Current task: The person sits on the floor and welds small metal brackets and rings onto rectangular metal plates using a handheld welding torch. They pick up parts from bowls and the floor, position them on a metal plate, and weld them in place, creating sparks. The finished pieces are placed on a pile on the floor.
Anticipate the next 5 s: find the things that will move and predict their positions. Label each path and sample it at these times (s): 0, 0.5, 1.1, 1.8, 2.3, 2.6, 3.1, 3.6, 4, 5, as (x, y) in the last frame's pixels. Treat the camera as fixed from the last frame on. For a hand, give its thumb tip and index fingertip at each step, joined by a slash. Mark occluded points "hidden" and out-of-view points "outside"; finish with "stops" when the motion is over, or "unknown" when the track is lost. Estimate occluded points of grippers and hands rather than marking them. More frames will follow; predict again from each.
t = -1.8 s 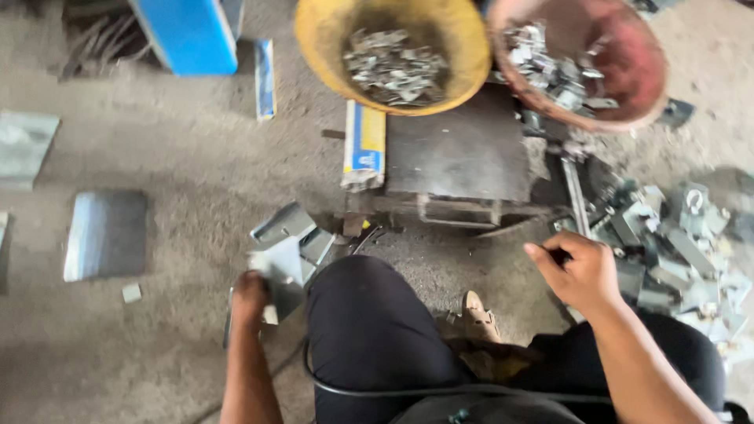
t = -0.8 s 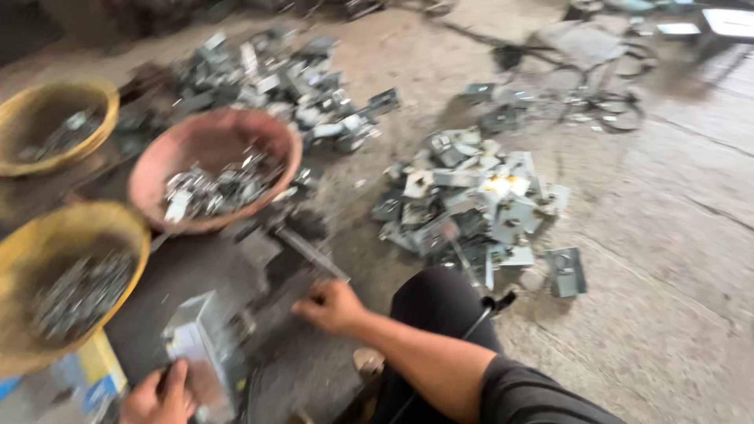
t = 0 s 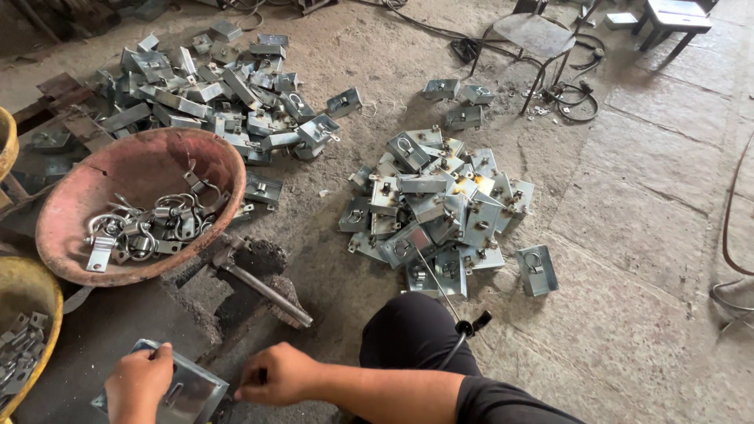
rectangular metal plate with folded edges: (179, 386) (180, 413) (180, 413) (180, 413) (180, 413) (180, 413) (190, 401) outside (105, 419) (148, 359)
metal ring with bracket tab: hidden hidden hidden (167, 237) (167, 392) outside (161, 413) outside (114, 418) (109, 398)
steel-handled hammer: (262, 286) (262, 286) (262, 286) (262, 286) (262, 286) (240, 303) (243, 313) (242, 309) (158, 360) (252, 306)
left hand: (167, 345)/(159, 361) (178, 302)/(154, 314) (200, 215)/(184, 213) (123, 223)/(147, 223) (148, 374)/(155, 365) (105, 411)/(104, 406) (129, 401)/(105, 391) outside outside outside/(146, 414)
right hand: (241, 399)/(251, 392) outside/(237, 419) (249, 407)/(253, 404) (252, 376)/(254, 373) (236, 382)/(243, 325) (283, 321)/(280, 286) (278, 337)/(290, 322) (279, 335)/(285, 323) (238, 384)/(227, 347) (297, 324)/(289, 302)

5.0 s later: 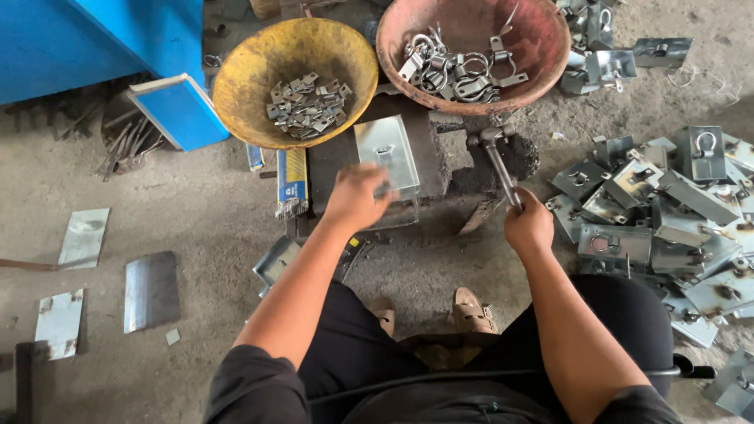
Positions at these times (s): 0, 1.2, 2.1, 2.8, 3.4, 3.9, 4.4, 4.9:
metal ring with bracket tab: (384, 151) (386, 139) (388, 139) stops
welding torch with electrode: (689, 369) (684, 334) (535, 203) (508, 205) stops
left hand: (395, 195)/(392, 180) (381, 138)/(380, 134) (381, 137)/(380, 133) (384, 135)/(382, 132) stops
right hand: (512, 207)/(517, 187) (668, 314)/(654, 313) (513, 200)/(540, 183) (481, 215)/(507, 188) (477, 216)/(502, 188) stops

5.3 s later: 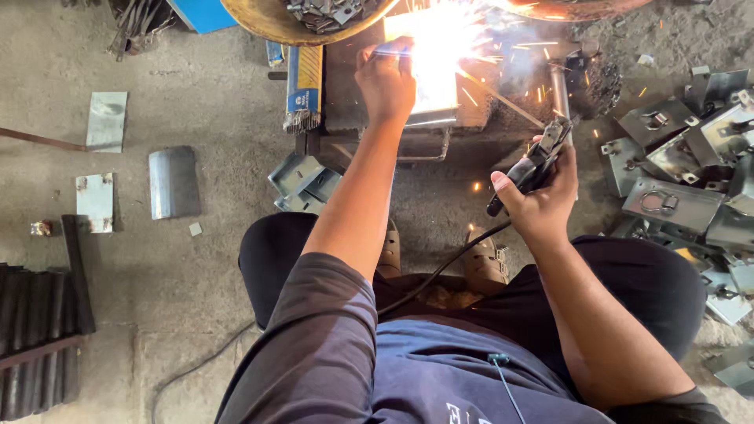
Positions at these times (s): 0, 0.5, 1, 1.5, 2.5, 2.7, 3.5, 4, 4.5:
right hand: (499, 175)/(536, 144) (508, 171)/(547, 144) (506, 172)/(540, 145) (505, 173)/(539, 145) (505, 169)/(539, 142) (505, 169)/(539, 142) (505, 169)/(539, 138) (512, 167)/(549, 138) (503, 165)/(540, 139)

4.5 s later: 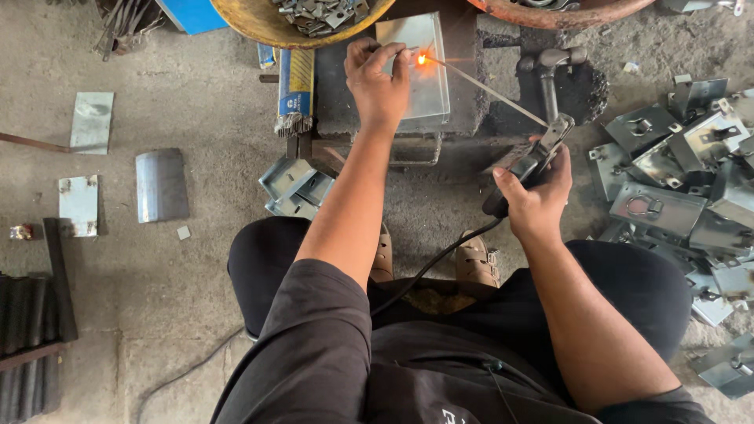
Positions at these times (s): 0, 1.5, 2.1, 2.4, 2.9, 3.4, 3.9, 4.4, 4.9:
rectangular metal plate with folded edges: (419, 68) (419, 68) (416, 74) (418, 95) (413, 85) (411, 61) (416, 106) (434, 95) (437, 103)
metal ring with bracket tab: (416, 57) (397, 54) (433, 62) (417, 69) (405, 67) (374, 53) (409, 115) stops
welding torch with electrode: (530, 166) (548, 161) (577, 189) (580, 185) (585, 192) (626, 192) (567, 199) (571, 191) (559, 179)
left hand: (407, 54)/(402, 48) (420, 93)/(356, 71) (393, 86)/(363, 86) (376, 142)/(447, 142) (364, 132)/(438, 122) (387, 111)/(388, 76) (374, 142)/(366, 56) (403, 126)/(381, 54) (383, 120)/(376, 87)
right hand: (496, 168)/(533, 142) (527, 155)/(568, 138) (563, 172)/(589, 166) (586, 163)/(617, 160) (600, 167)/(627, 160) (668, 161)/(658, 155) (572, 172)/(584, 163) (575, 147)/(589, 138) unknown

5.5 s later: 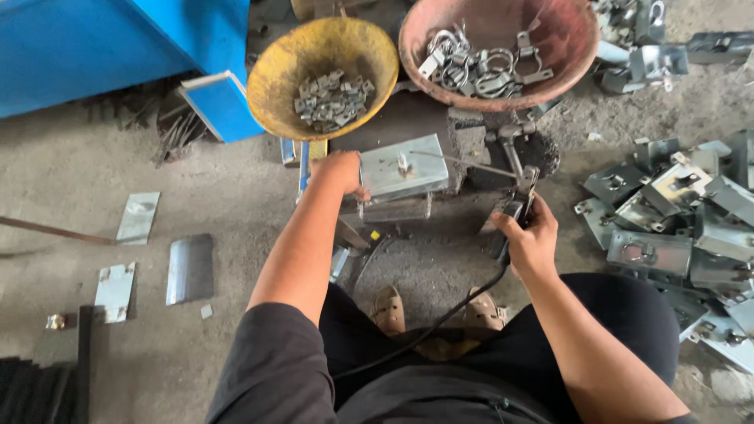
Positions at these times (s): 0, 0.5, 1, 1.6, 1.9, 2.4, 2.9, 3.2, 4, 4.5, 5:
rectangular metal plate with folded edges: (403, 167) (405, 165) (405, 166) (406, 167) (406, 166) (401, 167) (427, 153) stops
welding torch with electrode: (515, 214) (511, 214) (511, 216) (511, 216) (511, 215) (528, 216) (542, 224) (549, 254) (428, 259) (423, 254) (423, 248)
left hand: (366, 201)/(356, 163) (367, 200)/(356, 161) (368, 200)/(355, 160) (370, 201)/(355, 160) (370, 200)/(357, 150) (373, 187)/(363, 156) outside/(407, 398) outside/(394, 408) (347, 187)/(353, 192) (349, 185)/(357, 190) (344, 188)/(351, 189)
right hand: (498, 214)/(509, 196) (495, 218)/(509, 191) (496, 218)/(508, 192) (495, 218)/(508, 192) (494, 219)/(506, 192) (511, 212)/(530, 189) (519, 224)/(551, 190) (518, 247)/(558, 203) (418, 274)/(425, 233) (421, 268)/(420, 233) (419, 266)/(422, 229)

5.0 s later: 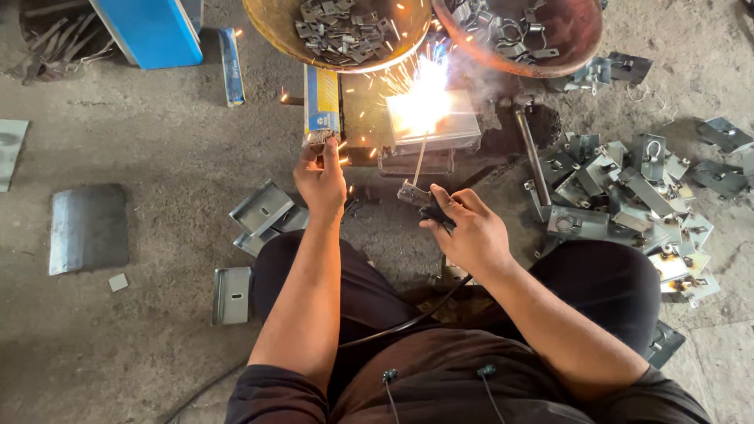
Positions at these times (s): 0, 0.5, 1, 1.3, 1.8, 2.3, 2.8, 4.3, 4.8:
welding torch with electrode: (431, 206) (435, 203) (438, 198) (465, 183) (576, 182) (570, 178) (578, 173) (565, 180) (562, 179)
yellow bowl of small brackets: (337, 22) (337, 22) (337, 22) (337, 22) (337, 22) (337, 22) (327, 24) (330, 33) (326, 34)
left hand: (330, 142)/(335, 145) (329, 140)/(334, 146) (328, 144)/(333, 148) (340, 152)/(336, 153) (326, 132)/(316, 126) (338, 29)/(334, 16) (246, 28)/(219, 26) (270, 41)/(238, 11) (355, 83)/(356, 60)
right hand: (425, 224)/(433, 187) (426, 219)/(437, 181) (427, 215)/(441, 175) (447, 195)/(470, 164) (616, 158)/(575, 161) (595, 162)/(569, 153) (599, 162)/(574, 156) (585, 159)/(562, 155) (582, 163)/(559, 159)

